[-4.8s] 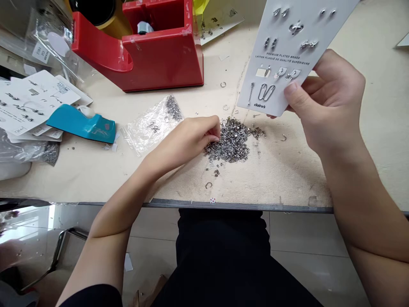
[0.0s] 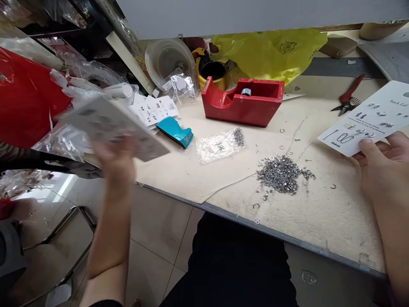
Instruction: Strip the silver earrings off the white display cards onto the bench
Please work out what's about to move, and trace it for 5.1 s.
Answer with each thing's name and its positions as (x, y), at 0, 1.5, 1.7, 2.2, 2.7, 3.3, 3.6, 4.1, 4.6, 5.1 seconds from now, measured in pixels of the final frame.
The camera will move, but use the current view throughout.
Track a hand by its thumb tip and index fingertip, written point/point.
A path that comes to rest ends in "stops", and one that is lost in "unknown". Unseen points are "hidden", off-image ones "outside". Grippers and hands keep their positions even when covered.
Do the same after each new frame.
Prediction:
white Stack Lab earring card: (371, 119) (346, 131) (345, 132) (343, 133) (334, 139) (320, 146) (334, 140) (331, 142) stops
right hand: (350, 145)/(360, 127) (333, 157)/(334, 144) (332, 157)/(334, 144) (330, 158)/(332, 145) (328, 166)/(322, 153) (322, 171)/(309, 158) (328, 165)/(321, 154) (327, 165)/(319, 156) (326, 167)/(321, 157) (326, 171)/(317, 159)

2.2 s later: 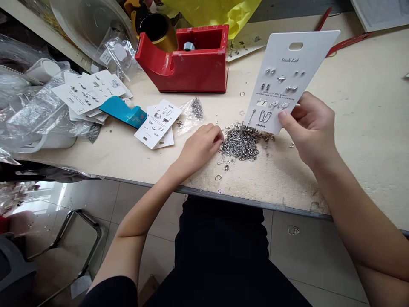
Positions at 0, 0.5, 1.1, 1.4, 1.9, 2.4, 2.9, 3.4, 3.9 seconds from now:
white Stack Lab earring card: (283, 81) (271, 89) (257, 101) (271, 90) (268, 93) (268, 95) (265, 96) (257, 98) (255, 98)
left hand: (218, 140)/(220, 143) (225, 138)/(225, 137) (237, 137)/(241, 135) (226, 155)/(230, 152) (226, 161)/(230, 166) (232, 150)/(235, 151) (245, 146)/(244, 145) (254, 139)/(254, 137) (253, 136)/(254, 135)
right hand: (275, 115)/(275, 98) (268, 122)/(265, 109) (262, 130)/(251, 117) (268, 121)/(263, 111) (266, 122)/(262, 113) (266, 125)/(261, 114) (263, 128)/(258, 116) (255, 138)/(251, 125) (255, 139)/(247, 123)

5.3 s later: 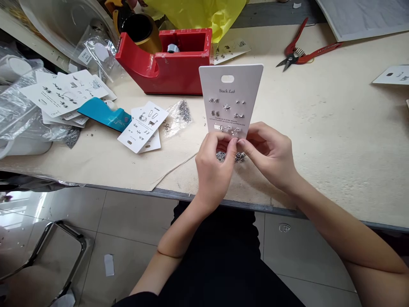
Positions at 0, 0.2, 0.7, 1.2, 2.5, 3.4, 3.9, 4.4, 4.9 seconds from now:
white Stack Lab earring card: (228, 106) (228, 107) (233, 107) (221, 115) (234, 177) (215, 155) (202, 115) (198, 111) (198, 112)
left hand: (236, 140)/(234, 144) (236, 140)/(234, 143) (239, 143)/(241, 142) (233, 141)/(245, 128) (220, 169)/(229, 175) (206, 135)/(211, 151) (204, 100)/(199, 111) (199, 108)/(191, 106) (198, 104)/(192, 107)
right hand: (237, 143)/(235, 139) (237, 142)/(236, 140) (241, 139)/(240, 138) (244, 140)/(239, 141) (229, 167)/(232, 173) (270, 128)/(265, 130) (260, 123)/(257, 128) (259, 129)/(251, 135) (257, 129)/(256, 134)

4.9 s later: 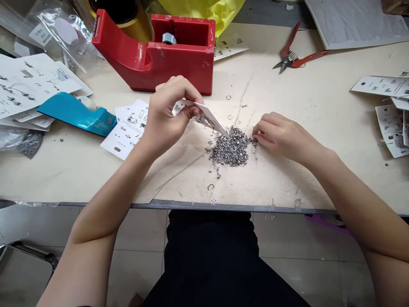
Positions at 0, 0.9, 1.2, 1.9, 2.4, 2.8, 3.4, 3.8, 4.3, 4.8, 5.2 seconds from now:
white Stack Lab earring card: (207, 117) (209, 122) (214, 137) (215, 158) (217, 163) (216, 167) (211, 155) (203, 136) (195, 125) (201, 131) (212, 159)
left hand: (210, 109)/(198, 111) (198, 110)/(203, 116) (211, 120)/(208, 125) (221, 139)/(207, 144) (225, 147)/(209, 150) (219, 149)/(212, 148) (211, 143)/(204, 139) (195, 117)/(179, 112) (181, 104)/(178, 105) (191, 118)/(183, 111) (211, 142)/(202, 135)
right hand: (259, 132)/(257, 137) (280, 137)/(282, 141) (253, 126)/(256, 129) (213, 139)/(217, 141) (216, 146)/(216, 148) (218, 148)/(216, 149) (255, 114)/(255, 100) (276, 132)/(273, 132) (273, 136)/(268, 139) (267, 134)/(263, 138) (247, 142)/(251, 141)

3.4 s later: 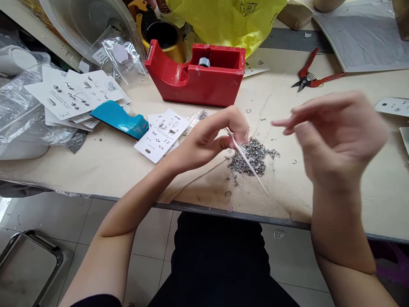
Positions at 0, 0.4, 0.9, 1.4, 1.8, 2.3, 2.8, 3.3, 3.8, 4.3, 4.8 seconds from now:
white Stack Lab earring card: (247, 161) (237, 144) (230, 134) (235, 140) (244, 165) (252, 184) (253, 183) (254, 187) (254, 191) (254, 191) (253, 195)
left hand: (249, 150)/(239, 147) (238, 128)/(216, 122) (228, 117)/(217, 116) (233, 128)/(219, 122) (249, 149)/(235, 143) (256, 164)/(244, 156) (255, 162)/(244, 156) (252, 163)/(243, 158) (255, 162)/(240, 161) (265, 167)/(237, 160) (260, 168)/(246, 160)
right hand: (287, 128)/(290, 117) (297, 144)/(294, 145) (292, 148)/(287, 152) (286, 146)/(281, 150) (273, 152)/(279, 151) (254, 154)/(259, 158) (253, 156)/(255, 157) (251, 158)/(255, 162) (254, 161)/(262, 163) (251, 163)/(255, 163) (251, 164)/(255, 169)

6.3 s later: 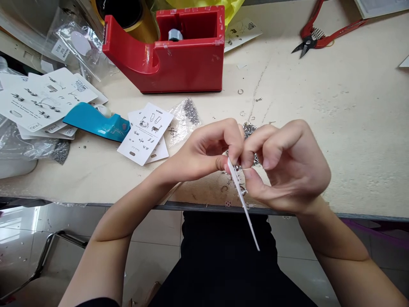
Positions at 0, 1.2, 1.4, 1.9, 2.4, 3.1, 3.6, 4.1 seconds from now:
white Stack Lab earring card: (243, 200) (351, 104) stops
white Stack Lab earring card: (242, 33) (242, 33) (242, 33) (255, 22) hidden (295, 46) (330, 30) (300, 49)
left hand: (256, 172)/(225, 163) (157, 43)/(173, 104) (168, 53)/(181, 105) (198, 92)/(200, 102) (218, 135)/(220, 137) (229, 143)/(230, 146) (227, 136)/(232, 137) (226, 130)/(229, 129)

